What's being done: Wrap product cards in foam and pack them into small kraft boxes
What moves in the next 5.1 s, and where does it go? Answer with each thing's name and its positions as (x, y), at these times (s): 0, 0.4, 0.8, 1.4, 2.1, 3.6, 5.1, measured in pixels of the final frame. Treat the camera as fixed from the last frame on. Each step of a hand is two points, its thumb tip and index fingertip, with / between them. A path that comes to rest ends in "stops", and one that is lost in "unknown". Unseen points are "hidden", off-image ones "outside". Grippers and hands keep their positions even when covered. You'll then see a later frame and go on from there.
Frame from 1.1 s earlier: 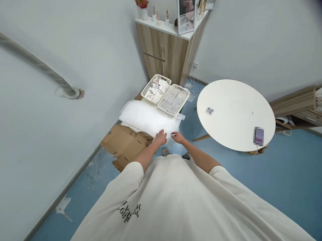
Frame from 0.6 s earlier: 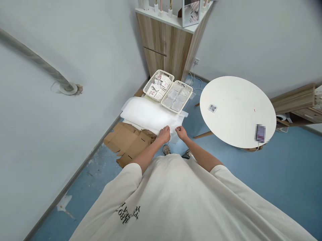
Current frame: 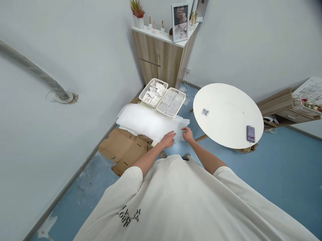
white foam sheet: (158, 125) (175, 127) (197, 125) (207, 122) (213, 128) (211, 123) (213, 119)
left hand: (173, 140)/(176, 134) (184, 136)/(186, 131) (201, 129)/(201, 125) (213, 128)/(211, 126) (221, 121)/(221, 120) (212, 125)/(213, 124) (205, 113)/(209, 110)
right hand: (184, 133)/(182, 130) (201, 129)/(199, 125) (220, 122)/(216, 118) (230, 115)/(226, 112) (224, 128)/(220, 124) (225, 126)/(224, 121) (223, 130)/(221, 128)

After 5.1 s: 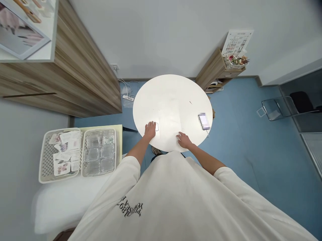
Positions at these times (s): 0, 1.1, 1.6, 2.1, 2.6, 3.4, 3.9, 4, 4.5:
product card in clear case: (155, 127) (172, 124) (172, 124) (172, 124) (172, 124) hidden hidden hidden hidden
left hand: (153, 131)/(156, 123) (171, 128)/(173, 121) (171, 129)/(173, 121) (171, 136)/(168, 129) (166, 127)/(166, 127) (168, 128)/(172, 124) (171, 133)/(172, 128) (171, 135)/(172, 129) (170, 131)/(172, 129)
right hand: (179, 141)/(177, 136) (180, 138)/(176, 136) (180, 138)/(176, 136) (180, 133)/(178, 133) (178, 127)/(178, 127) (180, 122)/(178, 119) (177, 133)/(174, 130) (177, 135)/(174, 131) (176, 130)/(174, 129)

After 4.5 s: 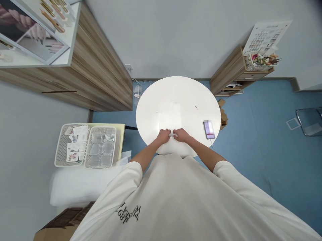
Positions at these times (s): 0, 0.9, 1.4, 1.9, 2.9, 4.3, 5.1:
left hand: (169, 136)/(171, 135) (169, 136)/(172, 127) (170, 137)/(171, 134) (169, 132)/(170, 124) (168, 140)/(173, 134) (163, 133)/(161, 131) (169, 134)/(171, 131)
right hand: (175, 136)/(173, 134) (176, 130)/(175, 126) (176, 137)/(172, 134) (179, 132)/(181, 125) (177, 132)/(180, 132) (172, 137)/(170, 131) (173, 135)/(171, 129)

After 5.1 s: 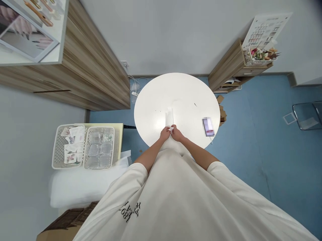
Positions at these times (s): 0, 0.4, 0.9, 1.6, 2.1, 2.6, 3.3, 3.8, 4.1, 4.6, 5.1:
white foam sheet: (170, 121) (169, 122) (170, 122) (167, 126) (167, 125) (160, 124) (149, 123) stops
left hand: (169, 132)/(170, 129) (167, 134)/(170, 129) (166, 134)/(171, 129) (166, 134)/(166, 131) (166, 140)/(168, 132) (158, 139)/(160, 130) (147, 137)/(149, 127) (151, 145)/(149, 135) (153, 161)/(150, 151) (134, 201)/(128, 192) outside
right hand: (173, 134)/(171, 127) (173, 134)/(170, 130) (174, 139)/(170, 130) (172, 135)/(170, 132) (171, 129)/(171, 127) (163, 131)/(163, 126) (161, 138)/(163, 131) (170, 143)/(169, 137) (171, 153)/(169, 147) (154, 182)/(151, 178) (101, 238)/(97, 237)

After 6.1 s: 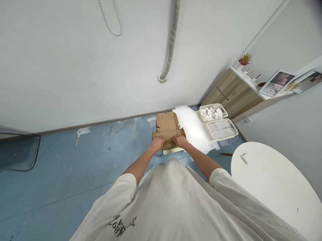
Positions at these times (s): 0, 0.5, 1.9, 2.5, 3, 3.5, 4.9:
small kraft cardboard box: (168, 130) (169, 129) (205, 126) (270, 176) (278, 195) (275, 187) (269, 185)
left hand: (164, 141)/(164, 142) (164, 142)/(165, 145) (201, 140)/(204, 135) (262, 184)/(263, 180) (269, 196)/(268, 194) (264, 185)/(261, 184) (260, 186)/(264, 188)
right hand: (174, 139)/(174, 140) (175, 141)/(174, 139) (215, 140)/(210, 133) (279, 199)/(273, 188) (282, 214)/(275, 206) (274, 201)/(268, 196) (282, 196)/(279, 195)

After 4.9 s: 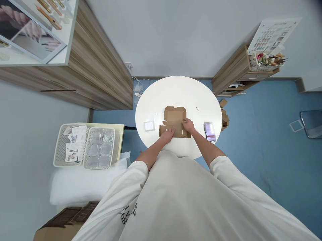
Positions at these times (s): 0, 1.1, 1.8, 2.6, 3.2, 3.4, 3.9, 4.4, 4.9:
left hand: (171, 137)/(175, 131) (172, 138)/(174, 133) (163, 135)/(162, 127) (170, 139)/(170, 130) (167, 138)/(169, 135) (166, 139)/(168, 135) (169, 138)/(171, 129) stops
right hand: (183, 122)/(183, 120) (177, 138)/(178, 125) (176, 138)/(178, 124) (176, 138)/(179, 124) (176, 138)/(178, 124) (176, 138)/(178, 124) (176, 138)/(178, 124) (178, 140)/(179, 129) (188, 137)/(190, 127)

